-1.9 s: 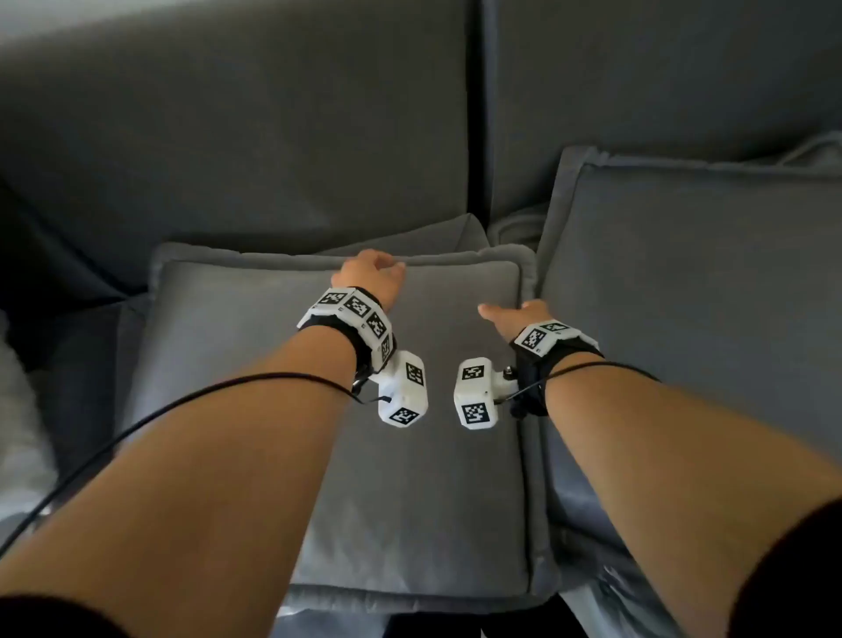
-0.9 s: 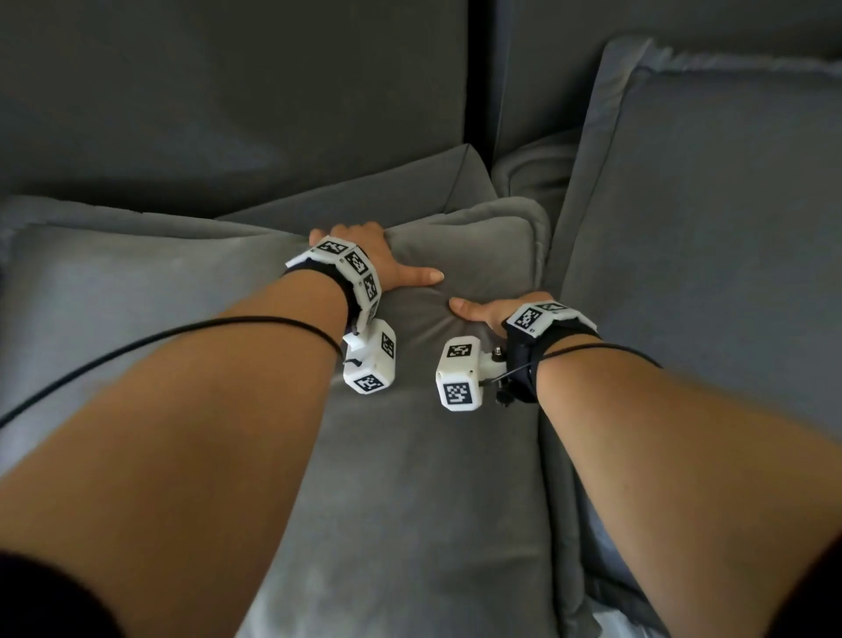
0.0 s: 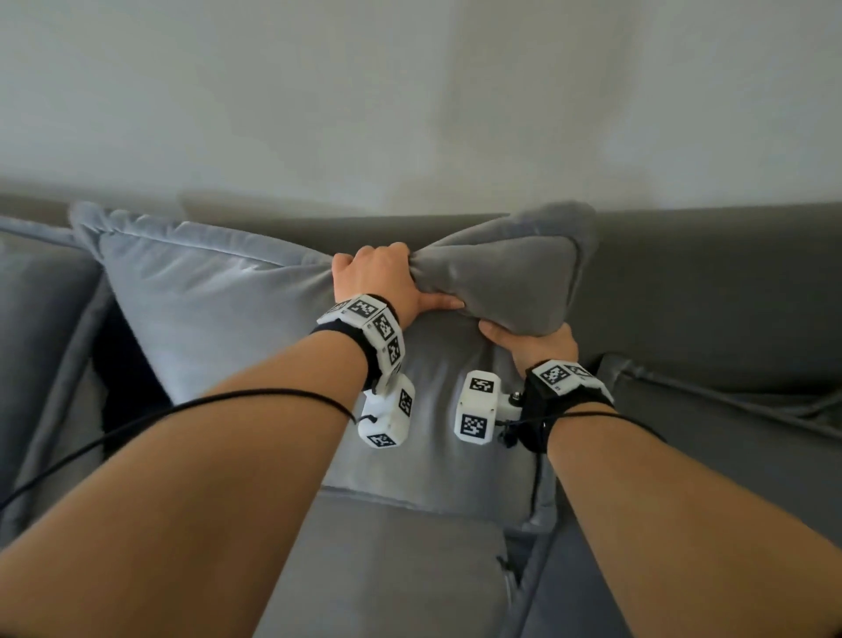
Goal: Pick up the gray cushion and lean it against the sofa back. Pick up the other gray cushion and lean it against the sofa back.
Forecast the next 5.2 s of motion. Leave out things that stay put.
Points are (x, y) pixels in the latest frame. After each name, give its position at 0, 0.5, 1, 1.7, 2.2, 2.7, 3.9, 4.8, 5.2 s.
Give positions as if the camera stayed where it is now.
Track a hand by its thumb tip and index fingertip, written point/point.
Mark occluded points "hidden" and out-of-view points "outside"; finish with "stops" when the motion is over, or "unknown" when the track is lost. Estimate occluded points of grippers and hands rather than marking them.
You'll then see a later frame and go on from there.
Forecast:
gray cushion: (342, 362) (346, 335) (462, 297) stops
gray cushion: (724, 493) (724, 493) (724, 493) (724, 493) (724, 493) outside outside outside outside
left hand: (467, 300)/(406, 274) (455, 315)/(426, 239) (425, 356)/(404, 298) (673, 431)/(635, 403) outside outside outside outside outside
right hand: (483, 320)/(534, 321) (461, 314)/(531, 306) (443, 334)/(493, 316) (703, 480)/(771, 496) outside outside outside outside outside

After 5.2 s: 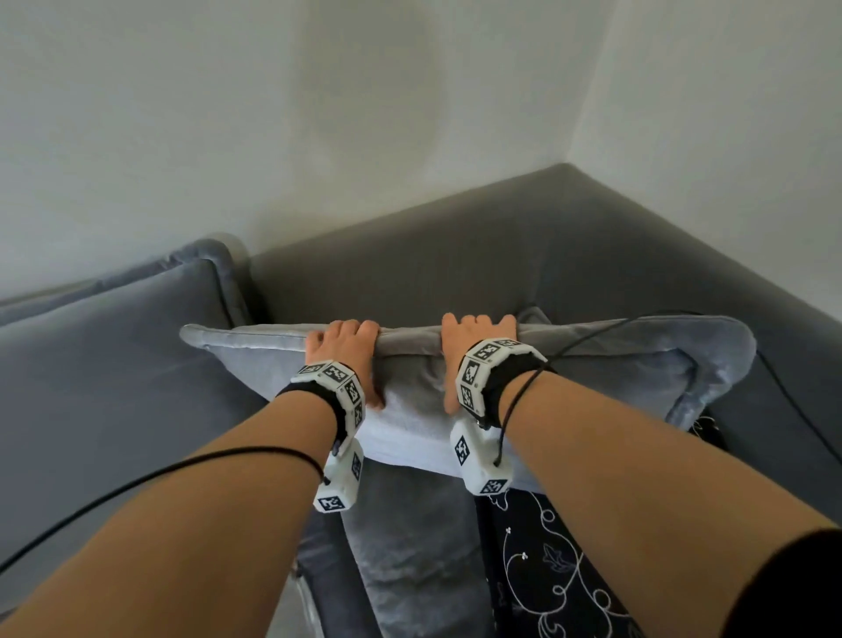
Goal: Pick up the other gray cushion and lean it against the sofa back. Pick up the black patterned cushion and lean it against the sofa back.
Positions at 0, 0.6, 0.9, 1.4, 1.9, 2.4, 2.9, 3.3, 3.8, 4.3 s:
gray cushion: (441, 388) (418, 303) (415, 302) (388, 300) (379, 282) stops
black floral patterned cushion: (579, 546) (579, 546) (579, 546) (579, 546) (579, 546) (579, 546) (579, 546) (579, 546) (579, 546) outside
left hand: (388, 403)/(377, 334) (390, 290)/(373, 268) (394, 294)/(373, 270) (321, 297)/(293, 273) (329, 307)/(312, 275) (371, 337)/(356, 306) (513, 363)/(498, 331) (652, 489)/(634, 451) outside/(729, 604) outside
right hand: (444, 388)/(454, 323) (450, 246)/(442, 244) (443, 258)/(436, 251) (423, 255)/(405, 230) (394, 320)/(376, 281) (419, 350)/(413, 305) (544, 399)/(570, 358) (692, 560)/(745, 539) outside outside

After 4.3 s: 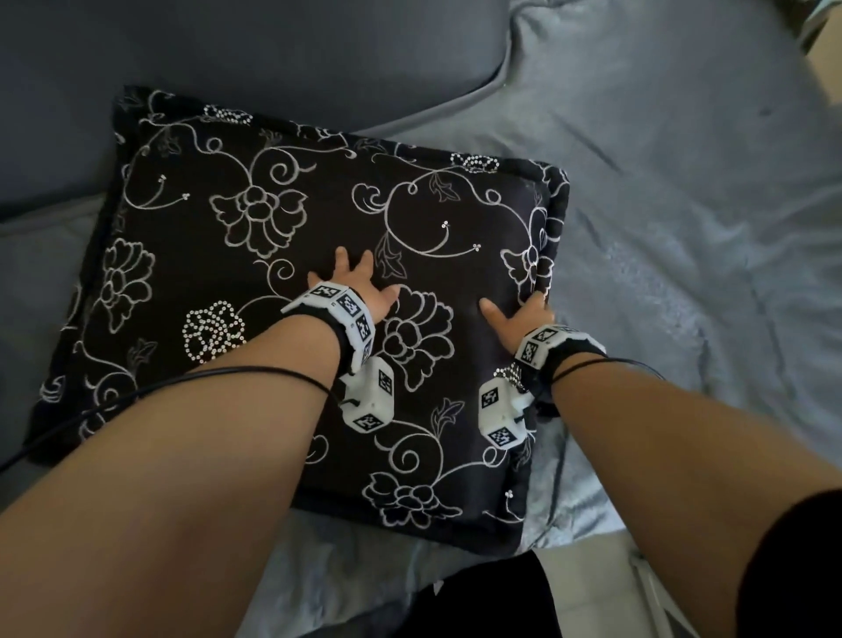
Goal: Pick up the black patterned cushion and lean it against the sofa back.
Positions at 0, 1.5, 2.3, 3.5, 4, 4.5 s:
black floral patterned cushion: (309, 309) (279, 269) (191, 298) (321, 289) (341, 287) (249, 198)
right hand: (479, 300)/(536, 296) outside/(116, 69) unknown

